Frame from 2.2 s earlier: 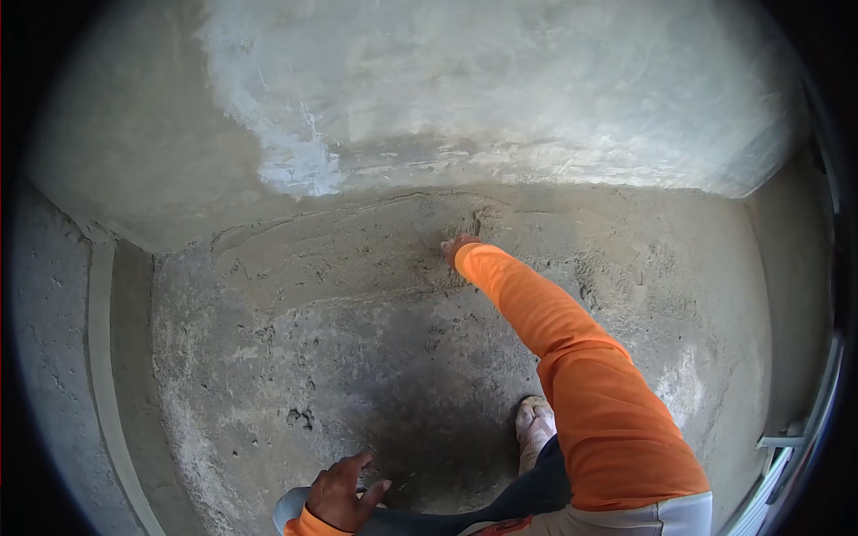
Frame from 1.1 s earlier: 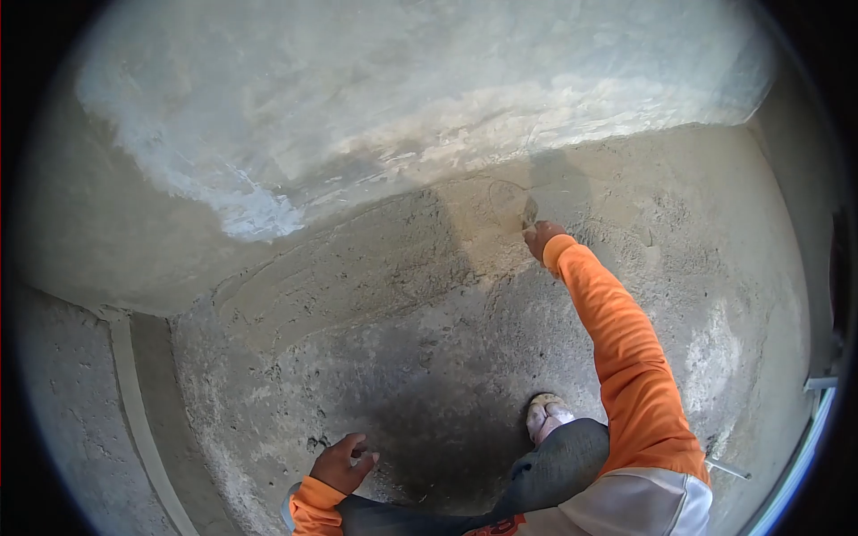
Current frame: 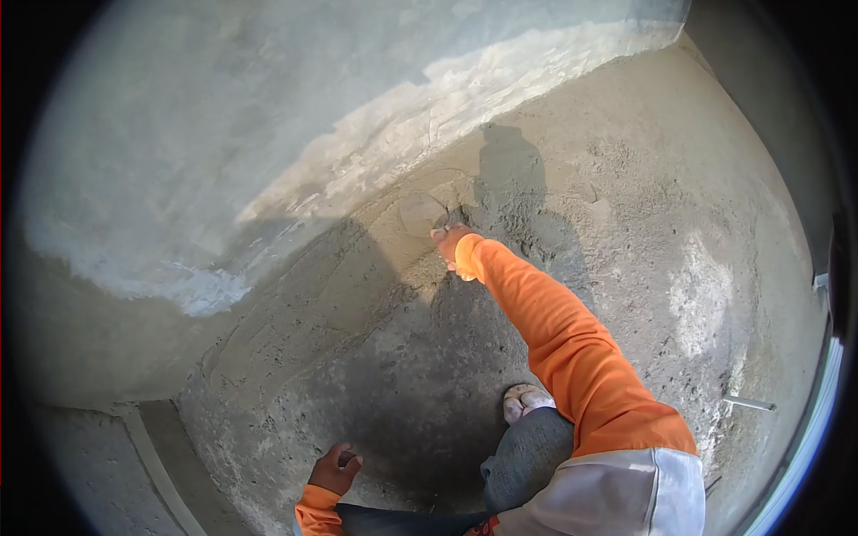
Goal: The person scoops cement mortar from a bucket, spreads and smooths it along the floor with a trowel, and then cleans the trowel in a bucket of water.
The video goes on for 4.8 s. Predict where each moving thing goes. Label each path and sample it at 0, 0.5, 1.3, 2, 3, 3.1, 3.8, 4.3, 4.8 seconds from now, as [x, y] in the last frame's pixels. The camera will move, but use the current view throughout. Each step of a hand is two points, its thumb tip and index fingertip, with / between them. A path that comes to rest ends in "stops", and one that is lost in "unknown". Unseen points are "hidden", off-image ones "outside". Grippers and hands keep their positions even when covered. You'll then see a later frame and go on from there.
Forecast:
pointed trowel with wooden handle: [426, 216] [501, 178] [507, 180] [408, 243] [482, 180] [505, 164] [549, 124] [574, 142] [536, 162]
left hand: [361, 462]/[349, 448] [361, 448]/[348, 437] [373, 440]/[360, 428] [362, 439]/[352, 428] [334, 377]/[324, 363] [292, 306]/[281, 287] outside outside outside
right hand: [436, 241]/[442, 240] [505, 199]/[512, 199] [527, 187]/[526, 187] [439, 254]/[442, 245] [500, 189]/[504, 184] [516, 172]/[522, 167] [565, 143]/[571, 144] [576, 163]/[586, 169] [553, 189]/[562, 188]

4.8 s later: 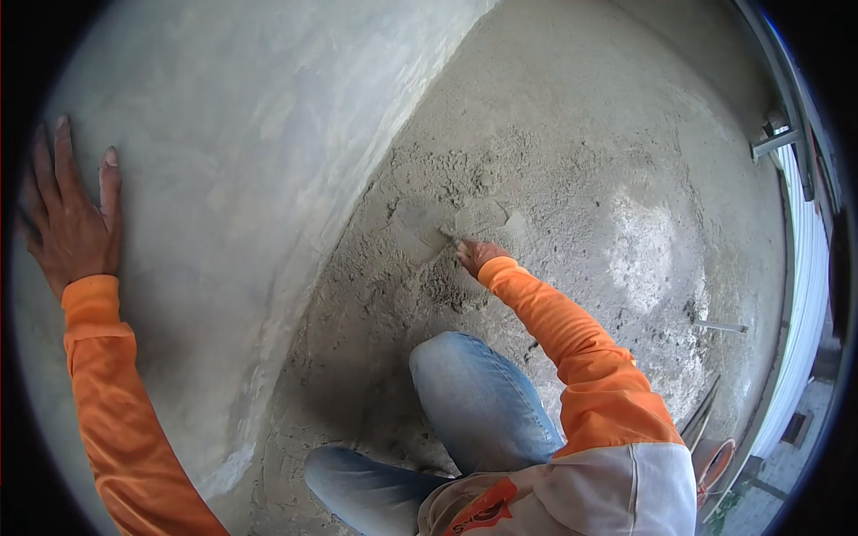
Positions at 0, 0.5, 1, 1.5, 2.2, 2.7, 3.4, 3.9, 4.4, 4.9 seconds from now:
pointed trowel with wooden handle: [432, 225] [483, 197] [506, 161] [511, 140] [522, 177] [473, 204] [426, 304] [409, 308] [391, 312] [341, 480]
left hand: [102, 152]/[67, 114] [97, 166]/[60, 157] [117, 146]/[63, 145] unknown
right hand: [460, 252]/[469, 238] [503, 216]/[510, 221] [514, 184]/[517, 196] [522, 159]/[533, 162] [546, 205]/[555, 196] [497, 221]/[507, 226] [461, 322]/[466, 314] unknown

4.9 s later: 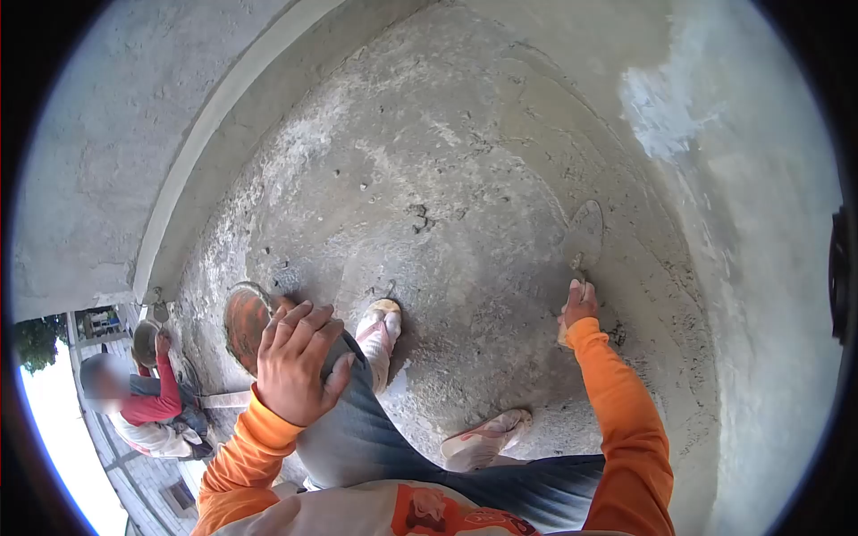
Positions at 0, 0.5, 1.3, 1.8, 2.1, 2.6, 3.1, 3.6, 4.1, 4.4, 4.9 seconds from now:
pointed trowel with wooden handle: [583, 244] [519, 187] [378, 230] [422, 319] [340, 329] [293, 291] [192, 387] [232, 468] [239, 462] stops
mortar-coated orange bucket: [251, 326] [251, 326] [251, 326] [251, 326] [251, 326] [257, 328] [198, 446] [206, 520] [232, 491] [241, 492] [241, 492]
left hand: [348, 363]/[337, 329] [258, 412]/[256, 389] [282, 447]/[282, 435] [317, 514]/[316, 509] [297, 519]/[297, 516] [247, 516]/[254, 513] [206, 479]/[223, 483] [210, 534]/outside [231, 502]/[238, 502] [236, 518]/[241, 523] [326, 502]/[331, 501]
right hand: [573, 282]/[573, 289] [488, 231]/[495, 234] [371, 260]/[382, 247] [395, 375]/[411, 364] [298, 395]/[315, 390] [270, 329]/[288, 329] [191, 436]/[201, 423] [213, 490]/[217, 483] [220, 479]/[226, 469] [258, 474]/[266, 466] [246, 461]/[250, 453]

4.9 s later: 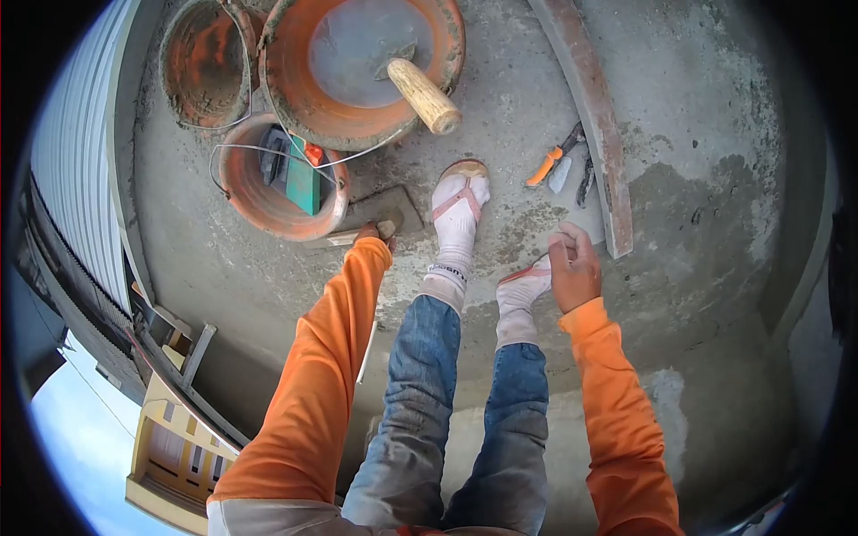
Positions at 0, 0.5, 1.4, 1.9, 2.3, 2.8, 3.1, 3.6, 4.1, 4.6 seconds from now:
pointed trowel with wooden handle: [402, 72] [391, 66] [394, 52] [370, 53] [408, 40] [416, 47] [419, 30] stops
rectangular plastering float: [367, 222] [320, 303] [277, 347] [262, 365] [290, 350] hidden hidden hidden hidden hidden
green rectangular plastic float: [303, 176] [303, 176] [303, 176] [303, 176] [303, 176] [303, 176] [303, 176] [260, 158] [336, 140] [314, 136]
left hand: [367, 219]/[378, 225] [313, 329]/[315, 334] [349, 316]/[354, 305] [421, 269]/[417, 259] [475, 181]/[467, 176] unknown
right hand: [556, 242]/[564, 227] [383, 117]/[413, 94] [443, 82]/[453, 54] [382, 99]/[393, 83] [421, 86]/[418, 56] [430, 35]/[447, 15] [255, 159]/[252, 149] [288, 199]/[287, 173] [298, 187]/[315, 159] [326, 169]/[325, 160]

